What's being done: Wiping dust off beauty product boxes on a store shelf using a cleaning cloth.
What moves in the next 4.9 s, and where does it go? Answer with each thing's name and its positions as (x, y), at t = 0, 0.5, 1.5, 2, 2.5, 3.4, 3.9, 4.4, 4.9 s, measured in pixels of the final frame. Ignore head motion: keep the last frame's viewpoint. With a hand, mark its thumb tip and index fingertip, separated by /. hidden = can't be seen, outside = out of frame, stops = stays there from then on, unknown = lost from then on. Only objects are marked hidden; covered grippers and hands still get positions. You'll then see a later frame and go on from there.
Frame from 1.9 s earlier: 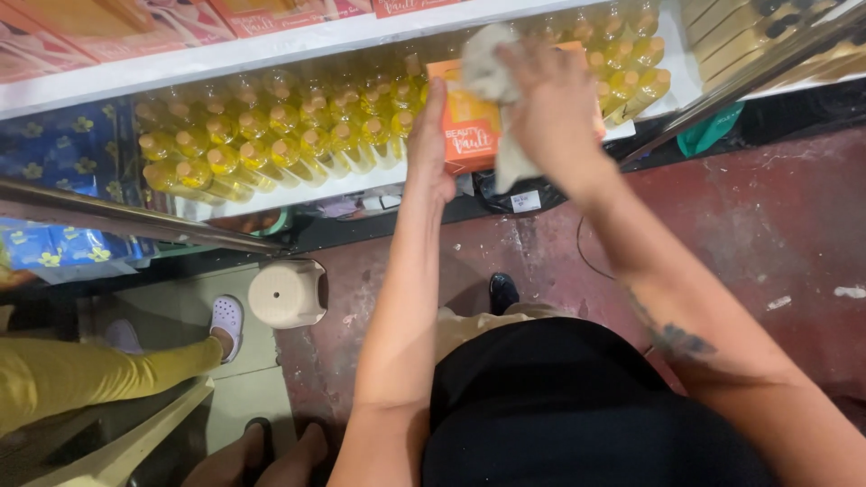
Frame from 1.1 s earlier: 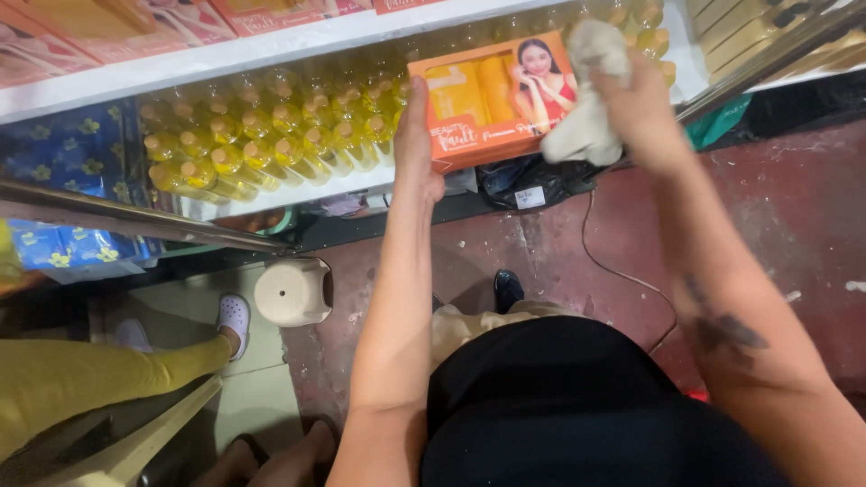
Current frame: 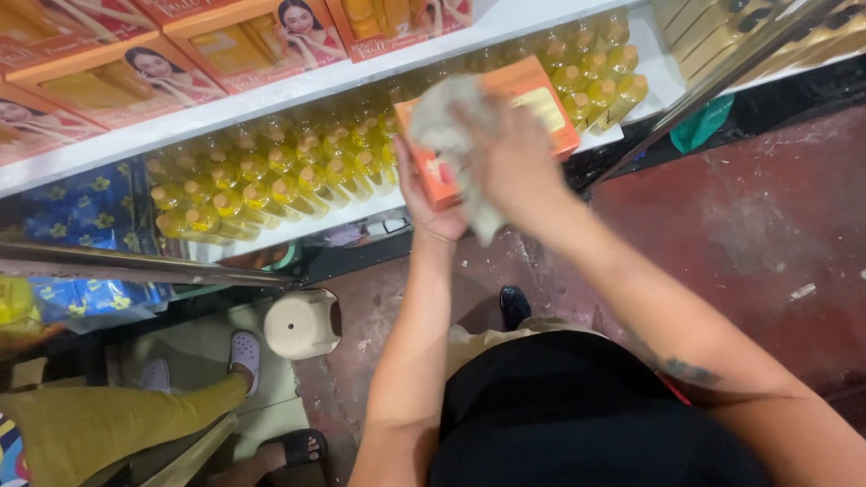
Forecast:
off-white cleaning cloth: (453, 133) (457, 132) (702, 54) (656, 24) outside outside outside outside outside
orange Beauty Vault box: (487, 131) (518, 118) outside outside outside outside outside outside outside
left hand: (399, 156)/(433, 126) (416, 138)/(463, 110) outside outside outside outside outside outside (558, 58)/(557, 15)
right hand: (460, 160)/(455, 105) (483, 168)/(469, 108) (719, 22)/outside outside outside outside outside outside (592, 26)/outside

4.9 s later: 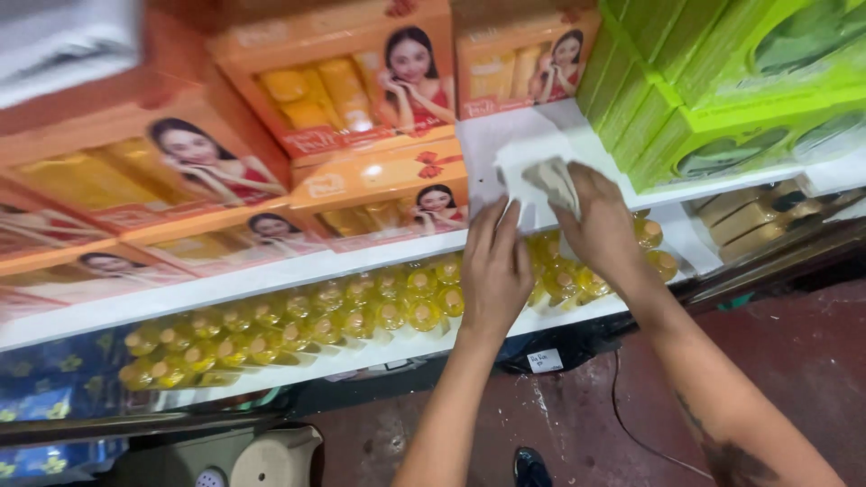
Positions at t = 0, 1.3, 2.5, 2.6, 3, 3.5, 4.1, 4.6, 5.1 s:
off-white cleaning cloth: (544, 183) (582, 347) (445, 356) (402, 360) (448, 301) (373, 355) (382, 331) (457, 308) (541, 332)
orange Beauty Vault box: (382, 193) (445, 326) (447, 343) (455, 342) (434, 343) (455, 329) (480, 334) (433, 343) (416, 348)
left hand: (519, 241)/(513, 204) (382, 304)/(398, 282) (364, 323)/(414, 304) (379, 318)/(428, 306) (371, 323)/(406, 313) (369, 331)/(407, 304) (388, 330)/(422, 309) (359, 328)/(402, 308) (335, 335)/(383, 308)
right hand: (556, 206)/(565, 168) (558, 324)/(565, 306) (440, 325)/(437, 286) (400, 349)/(396, 306) (465, 337)/(453, 294) (382, 398)/(371, 354) (395, 367)/(380, 328) (470, 337)/(465, 311) (541, 318)/(545, 294)

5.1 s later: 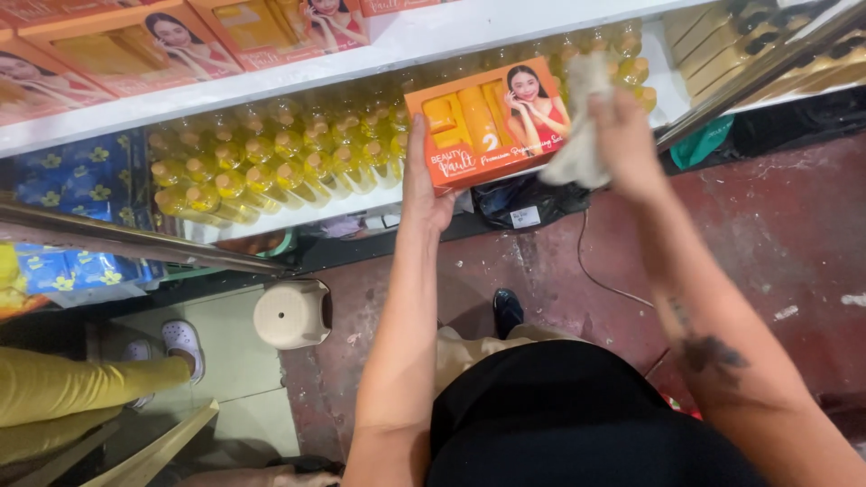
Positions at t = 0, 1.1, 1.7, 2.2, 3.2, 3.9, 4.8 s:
off-white cleaning cloth: (582, 124) (447, 138) (494, 102) (605, 122) (687, 46) outside outside
orange Beauty Vault box: (490, 124) (497, 126) (508, 140) (501, 125) outside outside outside
left hand: (418, 117)/(445, 111) (417, 120)/(451, 94) (447, 139)/(502, 123) (426, 114)/(503, 90) (599, 12)/outside outside outside
right hand: (585, 109)/(589, 92) (433, 189)/(442, 116) (502, 138)/(493, 88) (618, 84)/(626, 56) (675, 29)/outside outside outside

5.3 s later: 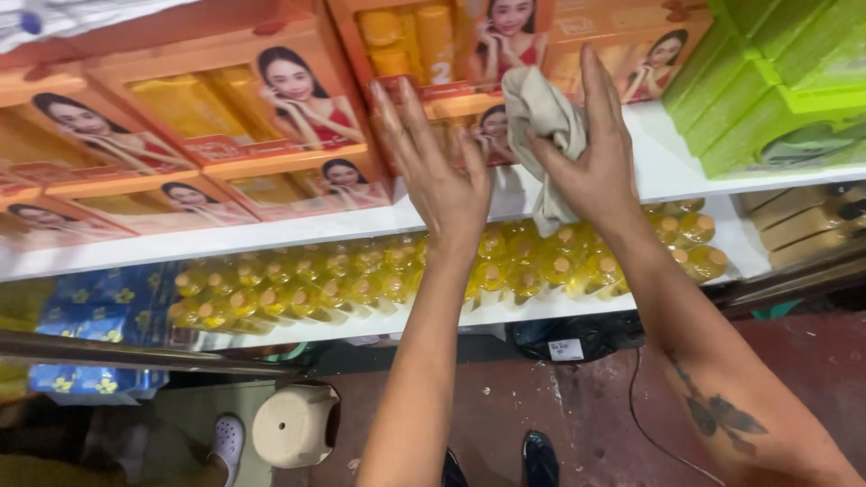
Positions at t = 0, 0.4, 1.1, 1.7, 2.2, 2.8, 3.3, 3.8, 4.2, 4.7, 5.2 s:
off-white cleaning cloth: (544, 133) (504, 106) (509, 103) (560, 115) (642, 259) (507, 282) (618, 265) (529, 270) (489, 300) (695, 280) (671, 370)
orange Beauty Vault box: (449, 43) (412, 43) (426, 58) (445, 49) (530, 210) (540, 265) (527, 281) (524, 273) (532, 274) (550, 263) (602, 244)
left hand: (455, 129)/(401, 81) (423, 120)/(359, 66) (432, 126)/(376, 74) (441, 135)/(367, 87) (426, 204)/(467, 197) (456, 265)/(483, 258) (450, 279)/(480, 268) (453, 271)/(479, 267) (454, 279)/(478, 273) (456, 279)/(502, 270) (499, 245)/(527, 231)
right hand: (533, 141)/(588, 50) (485, 96)/(524, 29) (491, 79)/(507, 31) (545, 84)/(558, 28) (618, 238)/(608, 228) (493, 295)/(524, 228) (613, 264)/(628, 221) (514, 302)/(518, 252) (490, 338)/(487, 278) (656, 243)/(656, 223) (671, 322)/(626, 262)

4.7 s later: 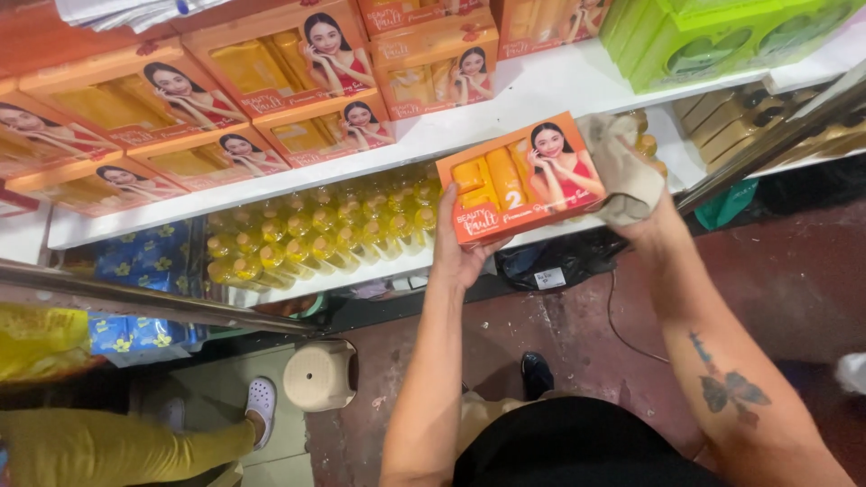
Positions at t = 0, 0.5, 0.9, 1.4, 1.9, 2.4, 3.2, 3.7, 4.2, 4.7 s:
off-white cleaning cloth: (622, 169) (605, 222) (646, 155) (565, 107) (556, 105) (565, 102) (536, 116) (470, 128) stops
orange Beauty Vault box: (521, 179) (554, 158) (557, 104) (560, 63) (561, 56) (563, 55) (553, 58) stops
orange Beauty Vault box: (436, 68) (436, 68) (436, 68) (436, 68) (436, 68) (436, 68) (436, 68) (436, 68) (421, 98) (422, 107)
left hand: (452, 188)/(485, 184) (480, 162)/(501, 155) (535, 125)/(503, 102) (529, 88)/(495, 58) (538, 98)/(491, 61) (543, 104)/(509, 69) (461, 121)/(436, 97) (425, 155)/(378, 121) (424, 153)/(387, 122) (422, 151)/(376, 120)
right hand: (592, 144)/(594, 134) (599, 185)/(570, 157) (654, 127)/(651, 119) (564, 128)/(581, 81) (559, 127)/(576, 74) (564, 122)/(580, 67) (545, 133)/(546, 83) (465, 142)/(485, 85) (469, 120)/(483, 86) (465, 111)/(467, 88)

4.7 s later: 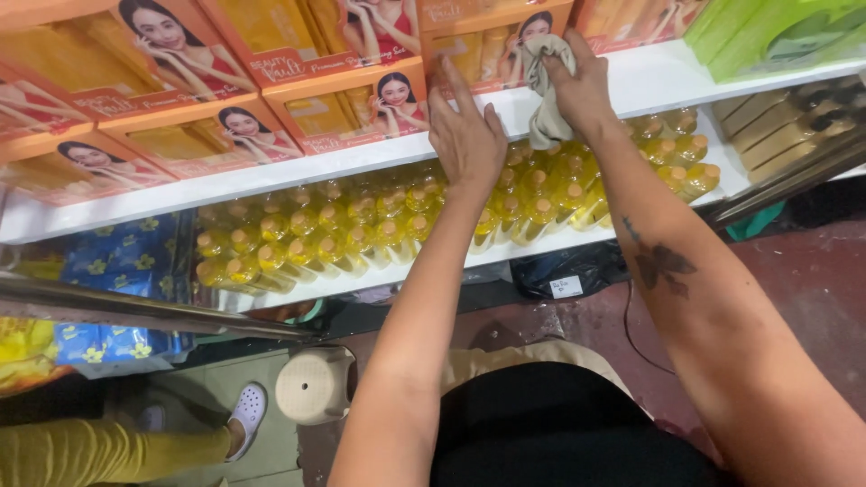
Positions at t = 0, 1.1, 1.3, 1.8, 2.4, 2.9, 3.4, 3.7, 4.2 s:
off-white cleaning cloth: (547, 81) (541, 97) (550, 96) (552, 89) (549, 102) (594, 106) (488, 110) (568, 100) (524, 89)
orange Beauty Vault box: (498, 47) (505, 43) (517, 45) (511, 36) (511, 39) (542, 66) (548, 96) (518, 116) (547, 104)
left hand: (489, 107)/(441, 60) (492, 85)/(429, 37) (494, 93)/(444, 36) (494, 101)/(444, 31) (499, 102)/(440, 47) (515, 88)/(461, 75) (482, 99)/(502, 108) (458, 100)/(468, 110) (471, 95)/(482, 100)
right hand: (544, 60)/(549, 31) (540, 97)/(588, 5) (535, 93)/(606, 1) (547, 90)/(589, 12) (547, 106)/(586, 38) (593, 89)/(614, 48) (505, 137)/(505, 71) (581, 101)/(579, 53) (521, 113)/(526, 52)

